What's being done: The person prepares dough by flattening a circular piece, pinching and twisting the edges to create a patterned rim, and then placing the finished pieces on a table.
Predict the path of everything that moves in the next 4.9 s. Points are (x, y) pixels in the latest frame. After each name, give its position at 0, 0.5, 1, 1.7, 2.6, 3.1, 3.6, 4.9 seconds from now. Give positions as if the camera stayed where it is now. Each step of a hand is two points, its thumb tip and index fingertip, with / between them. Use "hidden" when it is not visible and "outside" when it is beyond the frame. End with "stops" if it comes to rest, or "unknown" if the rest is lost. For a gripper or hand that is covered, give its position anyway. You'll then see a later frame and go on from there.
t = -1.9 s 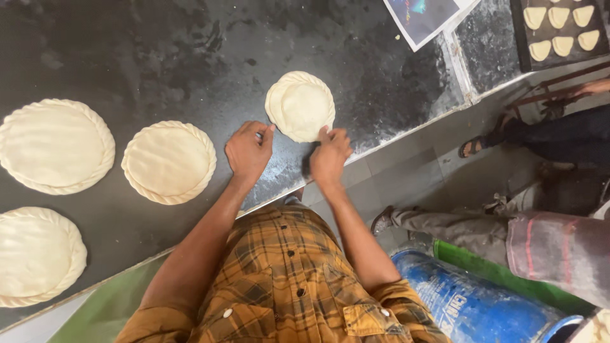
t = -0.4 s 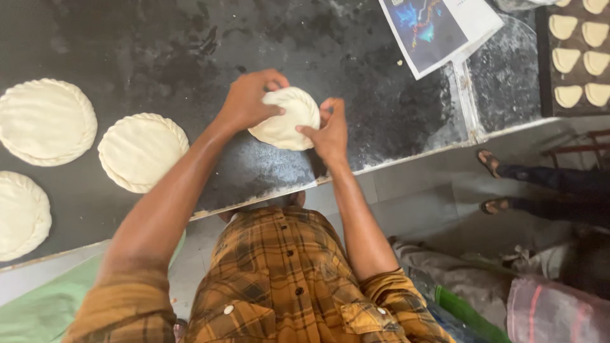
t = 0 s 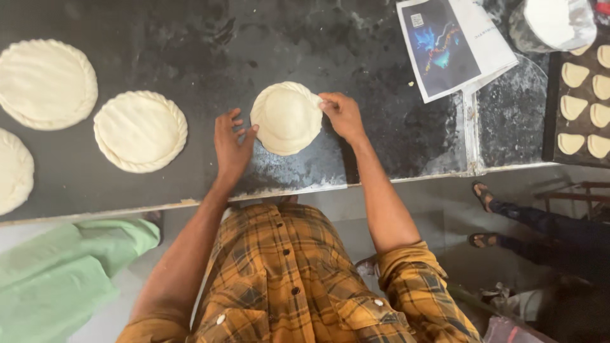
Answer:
left hand: (257, 126)/(239, 109) (261, 128)/(253, 117) (260, 127)/(254, 120) (257, 126)/(252, 119) (250, 128)/(246, 122) (248, 125)/(245, 121) (250, 128)/(247, 123) (296, 111)/(291, 89)
right hand: (321, 105)/(321, 97) (322, 118)/(320, 112) (320, 113)/(320, 108) (315, 126)/(315, 120) (315, 135)/(314, 124) (300, 149)/(301, 133) (298, 146)/(298, 139) (298, 122)/(308, 122)

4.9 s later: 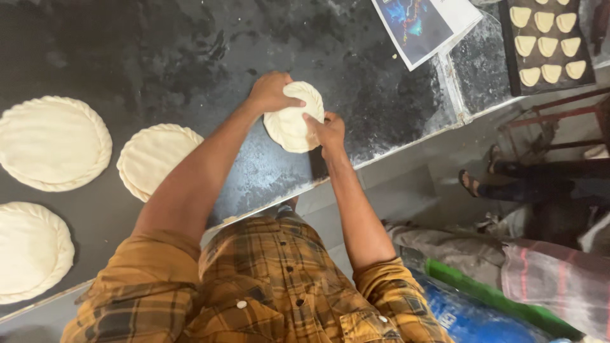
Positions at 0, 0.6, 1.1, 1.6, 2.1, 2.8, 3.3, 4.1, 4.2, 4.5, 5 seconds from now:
small round dough with twisted rim: (295, 117) (301, 100) (309, 93) (310, 94) (306, 94) (300, 95) (296, 90) stops
left hand: (302, 106)/(291, 86) (284, 104)/(258, 86) (278, 96)/(269, 89) (280, 98)/(273, 94) (277, 100)/(274, 97) (271, 102)/(270, 101) (269, 97)/(269, 96) (271, 100)/(270, 99) stops
right hand: (305, 116)/(314, 114) (319, 88)/(322, 76) (336, 81)/(336, 79) (337, 90)/(338, 82) (343, 96)/(338, 85) (341, 103)/(334, 97) (324, 116)/(320, 102) (329, 111)/(327, 104) (326, 111)/(332, 107) (318, 119)/(318, 111) (322, 115)/(326, 115)

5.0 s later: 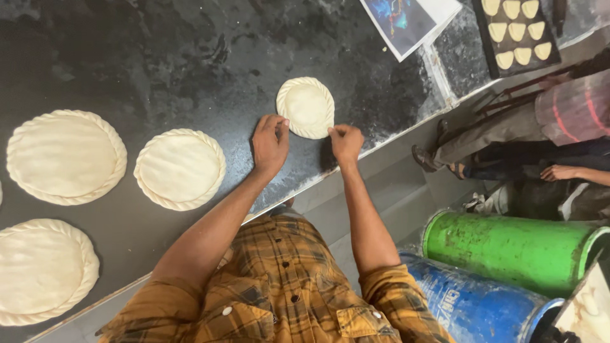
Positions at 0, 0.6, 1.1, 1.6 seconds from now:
small round dough with twisted rim: (306, 108) (311, 107) (317, 107) (329, 109)
left hand: (286, 122)/(284, 121) (292, 121)/(289, 121) (298, 123)/(295, 121) (311, 123)/(307, 122)
right hand: (332, 129)/(335, 128) (341, 135)/(336, 133) (324, 133)/(324, 133) (360, 140)/(352, 137)

